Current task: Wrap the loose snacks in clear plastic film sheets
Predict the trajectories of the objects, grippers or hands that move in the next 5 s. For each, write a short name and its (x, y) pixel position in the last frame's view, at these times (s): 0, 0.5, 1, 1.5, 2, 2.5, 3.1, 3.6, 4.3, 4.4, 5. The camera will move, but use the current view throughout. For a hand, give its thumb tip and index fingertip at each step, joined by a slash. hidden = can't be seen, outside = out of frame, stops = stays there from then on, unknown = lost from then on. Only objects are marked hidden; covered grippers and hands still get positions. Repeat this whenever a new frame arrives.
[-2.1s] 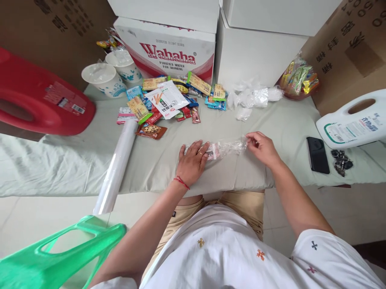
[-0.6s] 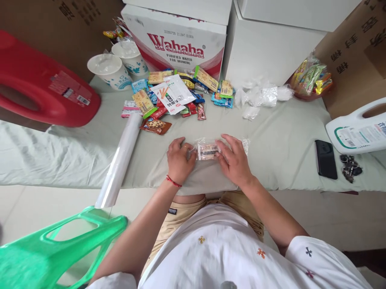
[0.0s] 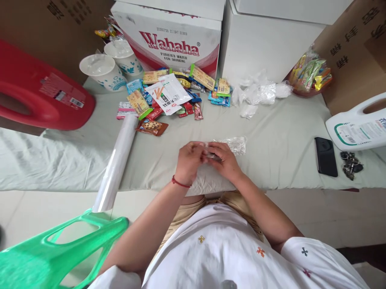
small pink snack packet: (208, 153) (214, 150) (215, 151) (207, 148) (205, 151) (206, 151) (204, 159) (212, 164) (328, 63) (308, 63) (308, 63)
clear plastic film sheet: (228, 148) (229, 149) (227, 149) (208, 145) (211, 147) (206, 148) (204, 156) (212, 162) (330, 61) (309, 61) (309, 61)
clear plastic film sheet: (283, 89) (283, 89) (283, 89) (283, 89) (283, 89) (283, 89) (283, 89) (283, 89) (283, 89) (283, 89) (273, 84)
left hand: (204, 146)/(204, 148) (206, 152)/(212, 145) (208, 152)/(213, 145) (206, 155)/(208, 143) (200, 143)/(199, 141) (200, 142)/(199, 137) (194, 149)/(206, 145) (208, 157)/(212, 153) (171, 170)/(177, 165) (172, 171)/(178, 165) (173, 172)/(180, 164)
right hand: (206, 158)/(202, 151) (245, 139)/(245, 133) (236, 142)/(240, 143) (203, 146)/(204, 146) (199, 167)/(198, 151) (212, 162)/(202, 149) (204, 155)/(198, 147) (216, 157)/(211, 154) (353, 56)/(341, 69) unknown

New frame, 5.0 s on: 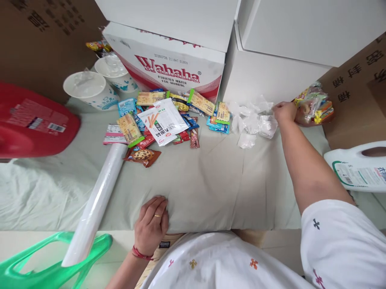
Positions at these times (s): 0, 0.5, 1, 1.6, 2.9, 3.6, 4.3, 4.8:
clear plastic film sheet: (274, 112) (229, 169) (216, 180) (212, 180) (218, 185) (214, 192) (207, 187) (205, 174)
left hand: (163, 209)/(171, 201) (204, 188)/(204, 180) (206, 188)/(203, 188) (190, 195)/(189, 196) (189, 195)/(186, 195) (198, 228)/(195, 233) (197, 194)/(196, 199) (180, 187)/(180, 187)
right hand: (277, 101)/(276, 108) (229, 171)/(228, 173) (226, 176)/(228, 179) (229, 187)/(229, 185) (243, 187)/(247, 187) (206, 194)/(211, 197) (206, 188)/(211, 189) (219, 189)/(221, 188)

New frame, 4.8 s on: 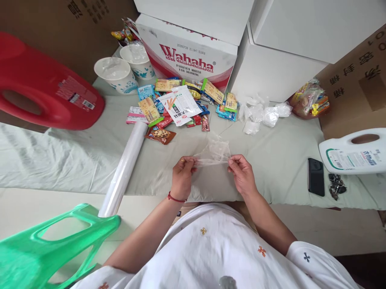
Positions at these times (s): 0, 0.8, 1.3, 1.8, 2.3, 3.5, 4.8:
clear plastic film sheet: (215, 153) (221, 163) (214, 162) (215, 163) (217, 160) (207, 162) (214, 165)
white snack packet: (180, 105) (180, 105) (180, 105) (180, 105) (180, 105) hidden (196, 133)
left hand: (195, 159)/(194, 161) (207, 152)/(208, 159) (194, 153)/(200, 160) (195, 175)/(204, 174) (204, 164)/(202, 148) stops
right hand: (229, 159)/(230, 162) (254, 173)/(248, 169) (228, 149)/(229, 152) (230, 147)/(231, 155) (242, 154)/(243, 158) unknown

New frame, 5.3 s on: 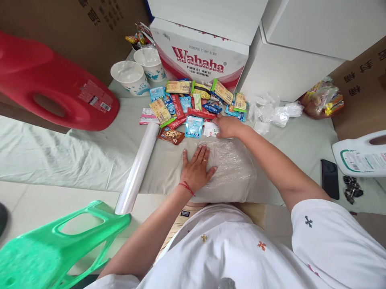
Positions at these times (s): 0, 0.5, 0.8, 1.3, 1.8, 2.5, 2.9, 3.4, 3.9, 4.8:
clear plastic film sheet: (226, 163) (227, 165) (225, 170) (222, 170) (223, 168) (224, 167) (224, 165) (224, 165) (216, 161) (212, 161)
white snack packet: (211, 129) (225, 128) (215, 160) (213, 160) (221, 161) (218, 157) (220, 154) (222, 155) (215, 160) (211, 161)
left hand: (215, 166)/(210, 149) (215, 166)/(210, 148) (209, 169)/(203, 146) (205, 170)/(206, 148) (204, 151)/(203, 135) (205, 163)/(208, 165) (217, 169)/(211, 170) (215, 168)/(216, 164) (213, 169)/(216, 165) (196, 166)/(196, 172)
right hand: (215, 138)/(211, 125) (228, 138)/(221, 121) (221, 165)/(215, 153) (216, 169)/(216, 154) (225, 149)/(220, 142) (228, 158)/(227, 158) (238, 161)/(230, 161) (234, 165)/(229, 165) (216, 148)/(215, 149) (216, 147)/(216, 148)

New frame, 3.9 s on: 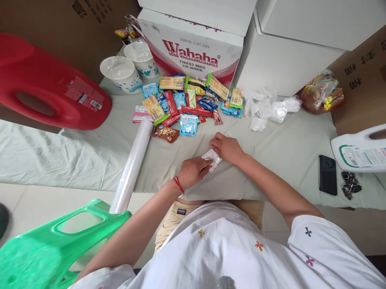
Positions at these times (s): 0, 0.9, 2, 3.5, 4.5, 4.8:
clear plastic film sheet: (212, 159) (207, 159) (210, 159) (223, 150) (224, 149) (217, 155)
white snack packet: (212, 158) (208, 159) (209, 159) (221, 151) (224, 149) (217, 155)
left hand: (208, 167)/(212, 163) (192, 164)/(191, 170) (214, 168)/(202, 156) (206, 162)/(218, 151) (210, 160)/(226, 153) (210, 161)/(223, 154)
right hand: (211, 145)/(211, 146) (212, 145)/(212, 146) (212, 145)/(211, 146) (230, 129)/(231, 130) (226, 138)/(230, 140) (222, 143)/(219, 145)

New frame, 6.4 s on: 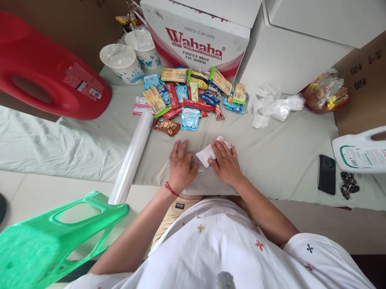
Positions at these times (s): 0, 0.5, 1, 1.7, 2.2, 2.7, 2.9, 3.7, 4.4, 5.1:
clear plastic film sheet: (207, 155) (209, 152) (215, 147) (221, 146) (213, 152) (210, 153) (213, 153) (213, 150) (213, 159) (217, 163)
white snack packet: (208, 153) (210, 151) (215, 147) (221, 146) (213, 152) (210, 153) (213, 153) (213, 150) (213, 159) (217, 163)
left hand: (194, 161)/(194, 158) (205, 152)/(201, 154) (210, 155)/(210, 152) (210, 155)/(217, 142) (206, 154)/(204, 137) (195, 162)/(202, 159) (204, 158)/(207, 160) (208, 148)/(211, 150) (212, 167)/(216, 153) (207, 164)/(213, 158)
right hand: (209, 160)/(210, 144) (209, 160)/(209, 144) (212, 162)/(211, 146) (211, 173)/(211, 152) (229, 155)/(219, 148) (223, 156)/(214, 148) (221, 158)/(214, 148) (219, 151)/(211, 144) (221, 158)/(212, 151) (216, 168)/(210, 149)

